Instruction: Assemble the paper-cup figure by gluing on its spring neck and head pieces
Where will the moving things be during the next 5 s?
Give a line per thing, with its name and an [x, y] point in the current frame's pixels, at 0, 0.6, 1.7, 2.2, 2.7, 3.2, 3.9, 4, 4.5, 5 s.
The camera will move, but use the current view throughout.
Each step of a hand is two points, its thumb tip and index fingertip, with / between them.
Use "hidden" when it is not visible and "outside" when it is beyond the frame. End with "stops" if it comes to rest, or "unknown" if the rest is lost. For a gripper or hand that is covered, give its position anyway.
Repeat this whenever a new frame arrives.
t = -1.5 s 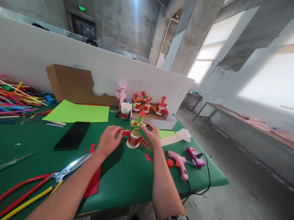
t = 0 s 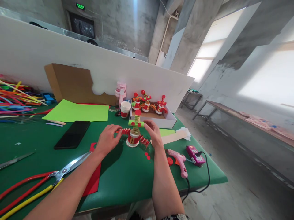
left hand: [121, 130]/[122, 130] [110, 123]/[113, 121] [115, 126]/[118, 125] [139, 128]/[140, 118] [143, 127]/[141, 123] [143, 126]/[140, 122] [143, 126]/[140, 119] [143, 126]/[140, 119] [137, 117]/[138, 113] [144, 117]/[138, 117]
right hand: [143, 124]/[143, 122] [153, 119]/[149, 120] [149, 119]/[148, 120] [147, 119]/[146, 121] [160, 119]/[158, 121] [238, 148]/[229, 150] [141, 129]/[149, 118] [141, 121]/[145, 114] [136, 123]/[137, 118] [137, 125]/[138, 121]

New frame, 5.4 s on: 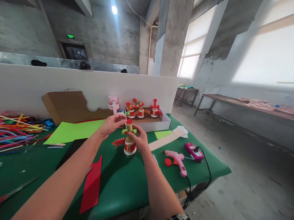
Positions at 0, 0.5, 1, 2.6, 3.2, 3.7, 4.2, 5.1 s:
red bottle cap: [168, 162] [168, 162] [168, 162] [168, 160] [127, 179] [133, 171] stops
left hand: [128, 120]/[127, 118] [93, 155]/[97, 144] outside outside outside outside stops
right hand: [128, 132]/[130, 125] [143, 126]/[141, 124] outside [166, 164]/[161, 155] [124, 181]/[120, 174] [131, 174]/[128, 167] stops

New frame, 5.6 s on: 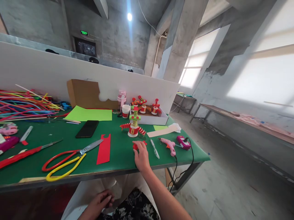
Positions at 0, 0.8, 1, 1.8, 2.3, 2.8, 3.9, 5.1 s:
red bottle cap: [135, 147] [135, 146] [136, 149] [137, 146] [138, 146] [139, 145] [135, 154] [121, 155]
left hand: [113, 194]/[113, 199] [112, 193]/[112, 199] [112, 194]/[113, 199] [115, 194]/[113, 199] [115, 195]/[113, 199] [113, 194]/[113, 200] [116, 191]/[114, 200] [124, 155]/[124, 148]
right hand: [135, 149]/[131, 143] [135, 149]/[132, 144] [137, 145]/[134, 150] [135, 148]/[133, 143] [133, 146]/[133, 151] [136, 145]/[134, 145] [135, 153]/[134, 151] [142, 122]/[146, 116]

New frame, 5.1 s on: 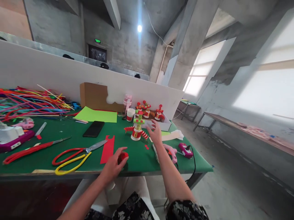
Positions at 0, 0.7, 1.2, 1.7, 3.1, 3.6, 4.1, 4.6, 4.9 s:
left hand: [127, 157]/[127, 150] [127, 160]/[131, 155] [128, 160]/[131, 155] [128, 160]/[131, 155] [127, 160]/[131, 156] [127, 161]/[131, 156] [126, 154]/[129, 151] [131, 117]/[129, 116] [139, 114]/[137, 111]
right hand: [145, 126]/[149, 120] [138, 123]/[138, 119] [139, 124]/[138, 122] [138, 122]/[141, 116] [141, 123]/[139, 118] [142, 121]/[141, 117] [145, 117]/[143, 116] [139, 122]/[143, 116] [137, 122]/[140, 116]

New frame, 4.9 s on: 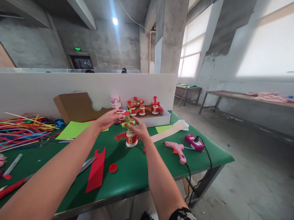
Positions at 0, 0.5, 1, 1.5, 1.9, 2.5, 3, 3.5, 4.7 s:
left hand: [125, 115]/[125, 112] [129, 118]/[127, 116] [132, 119]/[129, 117] [132, 120]/[130, 119] [132, 121]/[130, 120] [130, 117]/[130, 117] [129, 115]/[128, 110] [123, 107]/[125, 109] [129, 119]/[127, 120]
right hand: [128, 125]/[130, 116] [130, 125]/[131, 120] [131, 124]/[131, 120] [132, 124]/[132, 120] [132, 124]/[132, 120] [130, 123]/[133, 118] [133, 119]/[132, 118] [137, 117]/[132, 118] [131, 126]/[131, 121]

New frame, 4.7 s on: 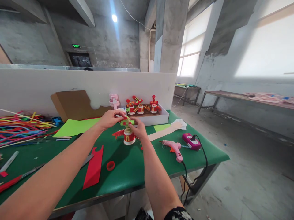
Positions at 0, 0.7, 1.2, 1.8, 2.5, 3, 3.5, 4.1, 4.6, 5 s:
left hand: [126, 117]/[125, 118] [125, 118]/[126, 119] [124, 118]/[125, 119] [125, 118]/[126, 119] [125, 116]/[127, 110] [119, 112]/[120, 106] [113, 115]/[114, 110] [127, 123]/[128, 119] stops
right hand: [129, 124]/[128, 119] [126, 121]/[127, 112] [127, 120]/[125, 116] [127, 120]/[126, 117] [127, 120]/[127, 113] [127, 120]/[130, 113] [135, 115]/[132, 113] [132, 123]/[131, 122] [133, 127]/[133, 125] [133, 126]/[133, 124]

